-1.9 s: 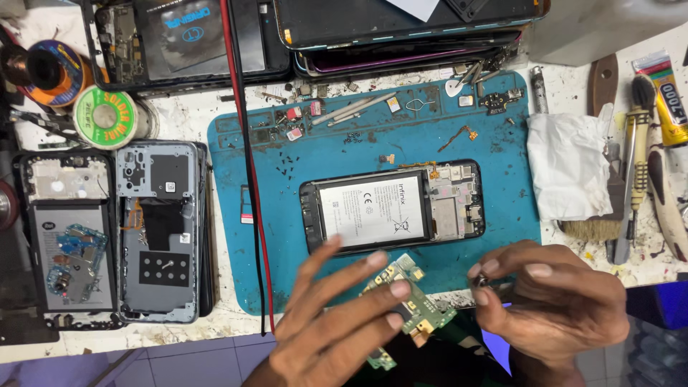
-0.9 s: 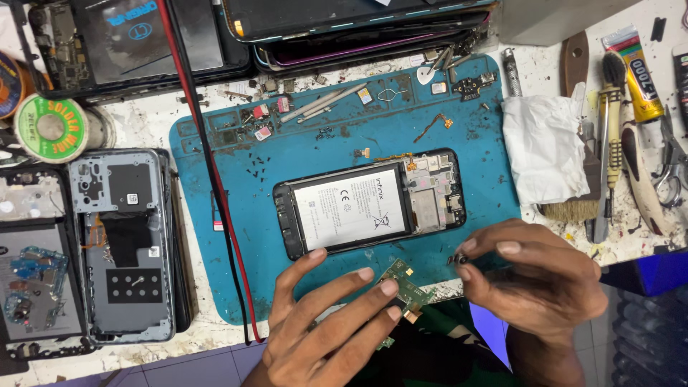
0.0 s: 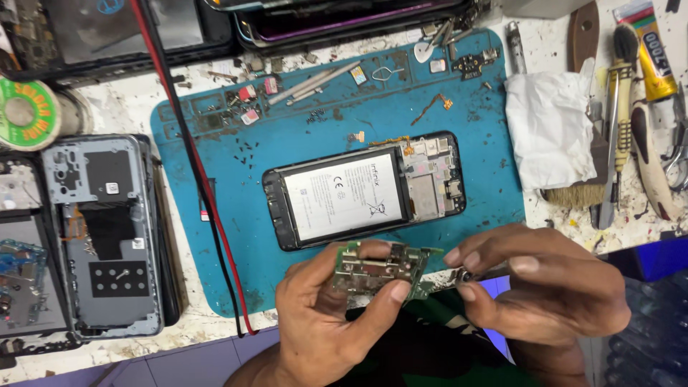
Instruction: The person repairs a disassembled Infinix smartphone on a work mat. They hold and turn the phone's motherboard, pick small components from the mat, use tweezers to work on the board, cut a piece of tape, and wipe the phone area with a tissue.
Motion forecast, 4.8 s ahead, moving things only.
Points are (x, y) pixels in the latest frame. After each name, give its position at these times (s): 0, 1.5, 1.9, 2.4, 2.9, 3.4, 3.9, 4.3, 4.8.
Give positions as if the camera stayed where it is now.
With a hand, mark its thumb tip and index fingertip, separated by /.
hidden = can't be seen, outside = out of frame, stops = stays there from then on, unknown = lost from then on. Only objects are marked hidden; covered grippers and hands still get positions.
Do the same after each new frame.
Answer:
green phone motherboard: (382, 273) (407, 272) (410, 275) (418, 282) (411, 302) (417, 305) (441, 319) (449, 331) (495, 355)
small black camera module: (462, 276) (454, 268) (452, 269) (449, 271) (437, 295) (438, 303) (464, 316) (481, 323) (529, 325)
left hand: (400, 288)/(388, 250) (436, 274)/(411, 242) (439, 277)/(414, 252) (450, 280)/(426, 255) (444, 292)/(419, 271) (447, 298)/(421, 279) (466, 301)/(445, 288) (470, 313)/(460, 299) (492, 346)/(513, 311)
right hand: (465, 275)/(529, 247) (467, 264)/(522, 213) (459, 283)/(504, 225) (469, 275)/(512, 233) (494, 296)/(520, 248) (458, 301)/(469, 258) (469, 300)/(472, 277) (482, 309)/(476, 282) (508, 309)/(502, 304)

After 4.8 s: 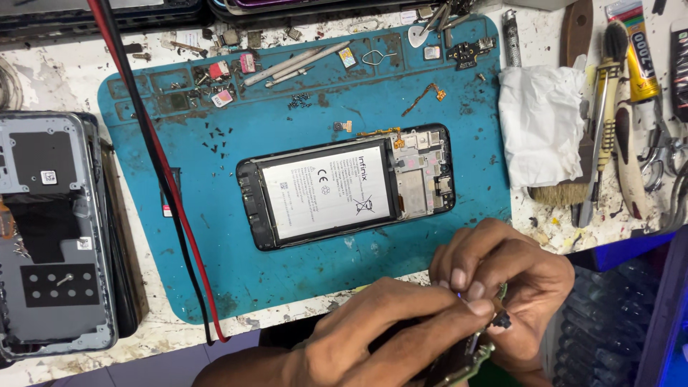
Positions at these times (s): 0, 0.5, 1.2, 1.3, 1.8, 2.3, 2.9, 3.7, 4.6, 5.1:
green phone motherboard: (469, 349) (471, 354) (456, 359) (456, 359) (449, 363) (478, 363) (474, 365) (474, 368) (485, 365) (488, 368)
small black camera module: (501, 319) (502, 324) (493, 334) (493, 334) (484, 346) (502, 339) (502, 336) (497, 345) (499, 353) (503, 353)
left hand: (466, 341)/(489, 307) (469, 355)/(488, 316) (471, 354)/(474, 322) (471, 356)/(471, 324) (477, 358)/(460, 325) (459, 364)/(480, 327) (463, 373)/(482, 330) (464, 371)/(477, 333) (476, 372)/(487, 332) (465, 370)/(487, 336)
right hand: (481, 303)/(474, 297) (483, 311)/(474, 301) (484, 330)/(476, 307) (483, 329)/(474, 309) (473, 345)/(467, 314) (476, 347)/(468, 313) (492, 340)/(475, 315) (492, 352)/(471, 319) (492, 366)/(468, 321) (499, 365)/(470, 322)

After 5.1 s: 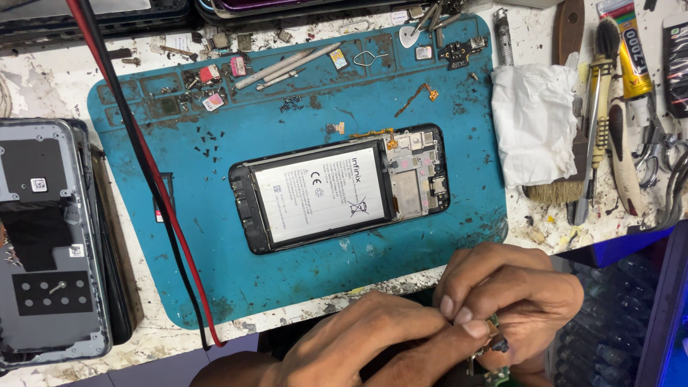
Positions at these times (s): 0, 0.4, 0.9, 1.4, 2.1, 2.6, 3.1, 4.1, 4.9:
green phone motherboard: (484, 359) (479, 357) (476, 358) (479, 354) (480, 350) (473, 350) (462, 344) (402, 325) (314, 254)
small black camera module: (499, 344) (495, 345) (491, 344) (493, 337) (494, 333) (480, 321) (479, 322) (428, 307) (340, 236)
left hand: (461, 361)/(482, 327) (461, 362)/(475, 328) (459, 364)/(472, 330) (464, 355)/(474, 323) (462, 352)/(479, 321) (443, 356)/(463, 321) (442, 345)/(450, 318) (404, 330)/(399, 293) (321, 268)/(307, 236)
right hand: (495, 356)/(467, 315) (461, 324)/(466, 310) (454, 319)/(464, 312) (461, 321)/(463, 307) (470, 326)/(467, 285) (476, 336)/(478, 287) (477, 342)/(520, 267) (436, 312)/(501, 263) (384, 125)/(359, 99)

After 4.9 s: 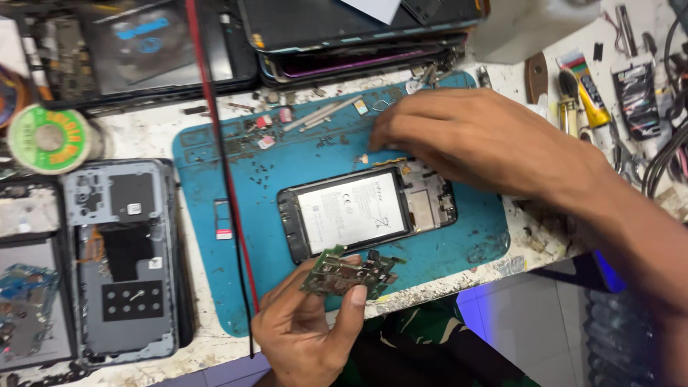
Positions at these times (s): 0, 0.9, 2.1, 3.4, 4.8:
green phone motherboard: (350, 275) (364, 267) (380, 255) (401, 289) (427, 302)
small black camera module: (373, 257) (388, 253) (389, 236) (430, 276) hidden
small camera module with flex connector: (361, 159) (431, 182) (424, 245) (442, 288) (458, 290)
left hand: (358, 288)/(343, 258) (367, 284)/(362, 248) (380, 270)/(386, 245) (426, 295)/(400, 269) (455, 298)/(423, 279)
right hand: (409, 157)/(387, 137) (446, 186)/(429, 164) (429, 249)/(429, 230) (440, 296)/(484, 271) (463, 289)/(468, 275)

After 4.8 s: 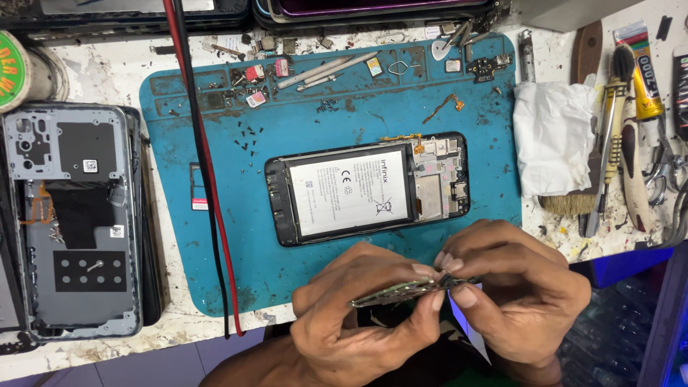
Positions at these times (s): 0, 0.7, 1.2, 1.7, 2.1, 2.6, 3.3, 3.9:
green phone motherboard: (411, 290) (456, 320) (477, 333) (475, 336) (478, 351) (462, 339) (436, 303) (428, 297)
small camera module with flex connector: (446, 282) (480, 294) (509, 304) (506, 304) (503, 303) (491, 298) (468, 283) (469, 281)
left hand: (442, 291)/(410, 268) (461, 321)/(465, 281) (450, 330)/(474, 286) (453, 332)/(472, 289) (476, 351)/(483, 304) (452, 319)/(455, 295) (431, 293)/(428, 266) (439, 286)/(428, 263)
right hand: (452, 280)/(458, 265) (495, 313)/(492, 288) (497, 308)/(499, 277) (495, 300)/(502, 273) (501, 313)/(493, 274) (480, 291)/(484, 262) (462, 276)/(478, 259) (456, 282)/(474, 266)

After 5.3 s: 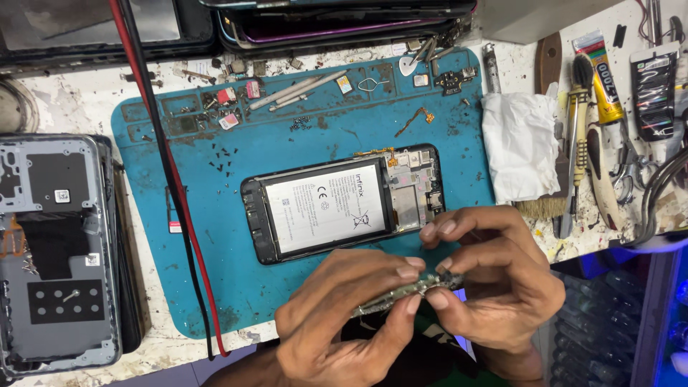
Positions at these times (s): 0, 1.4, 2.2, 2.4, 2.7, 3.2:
green phone motherboard: (409, 292) (388, 299) (462, 250) (463, 249) (466, 249) (437, 241)
opened Infinix phone with white battery: (343, 203) (343, 203) (344, 196) (343, 195) (346, 181) (349, 166)
left hand: (412, 288)/(400, 268) (387, 318)/(380, 251) (346, 250)/(321, 161) (345, 248)/(318, 157) (343, 235)/(316, 151) (342, 240)/(322, 152)
right hand: (428, 285)/(453, 264) (400, 334)/(426, 321) (445, 287)/(524, 212) (448, 289)/(524, 214) (448, 284)/(524, 210) (421, 283)/(464, 201)

